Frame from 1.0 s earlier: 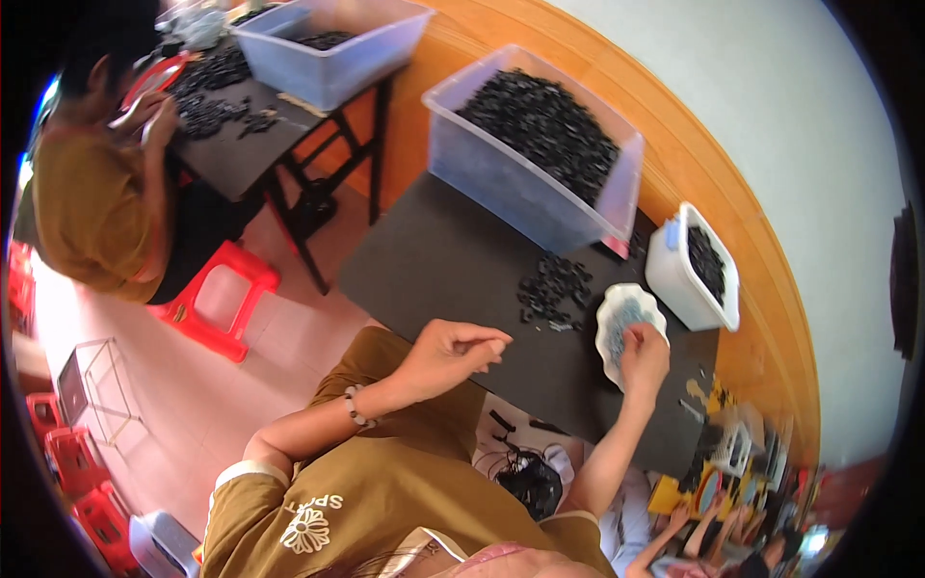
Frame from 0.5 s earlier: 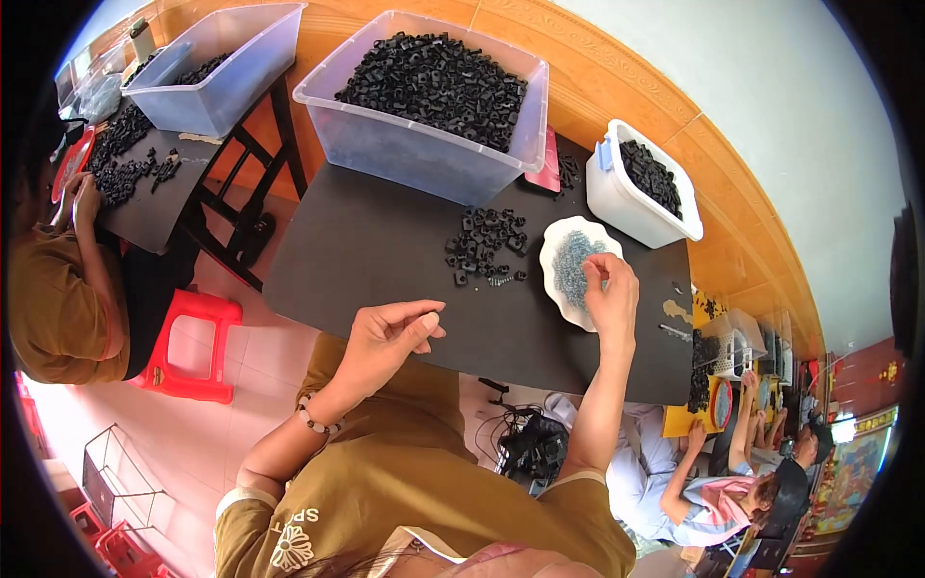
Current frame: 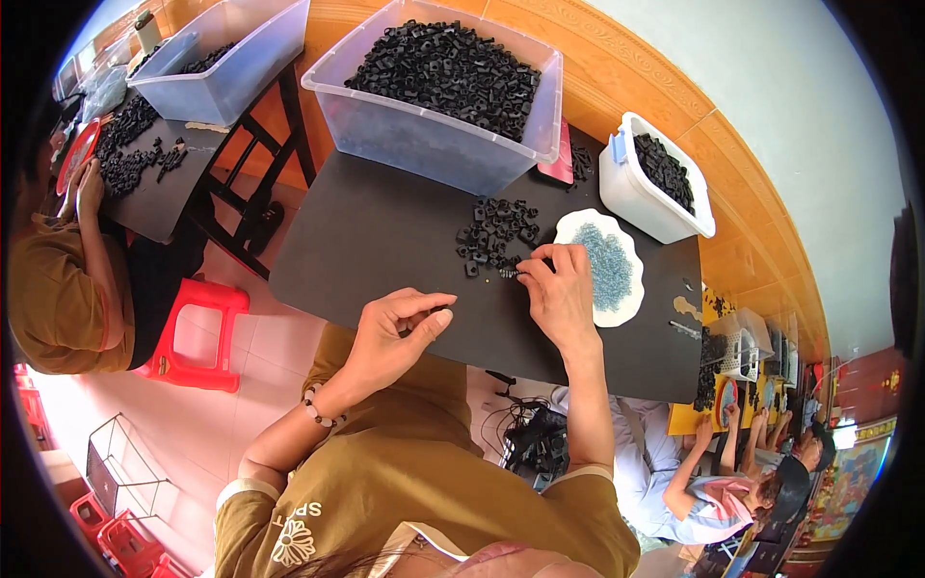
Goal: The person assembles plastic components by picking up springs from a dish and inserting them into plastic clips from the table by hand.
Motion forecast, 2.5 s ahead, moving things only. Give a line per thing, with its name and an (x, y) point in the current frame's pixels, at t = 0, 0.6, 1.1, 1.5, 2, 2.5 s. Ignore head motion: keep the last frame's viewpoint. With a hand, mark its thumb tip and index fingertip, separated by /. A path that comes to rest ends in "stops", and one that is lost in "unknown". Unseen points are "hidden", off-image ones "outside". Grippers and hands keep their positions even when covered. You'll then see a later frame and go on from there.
small black plastic clip: hidden (468, 320) (463, 333) (456, 330) (444, 327) (443, 325)
small bluish metal spring: (510, 273) (486, 319) (467, 334) (458, 330) (447, 327) (446, 325)
left hand: (445, 313)/(452, 298) (463, 328)/(474, 311) (460, 342)/(469, 323) (453, 339)/(463, 324) (441, 338)/(449, 323) (439, 333)/(448, 320)
right hand: (529, 278)/(526, 269) (498, 320)/(499, 311) (473, 346)/(480, 328) (509, 301)/(519, 290) (525, 258)/(526, 252) (527, 256)/(531, 250)

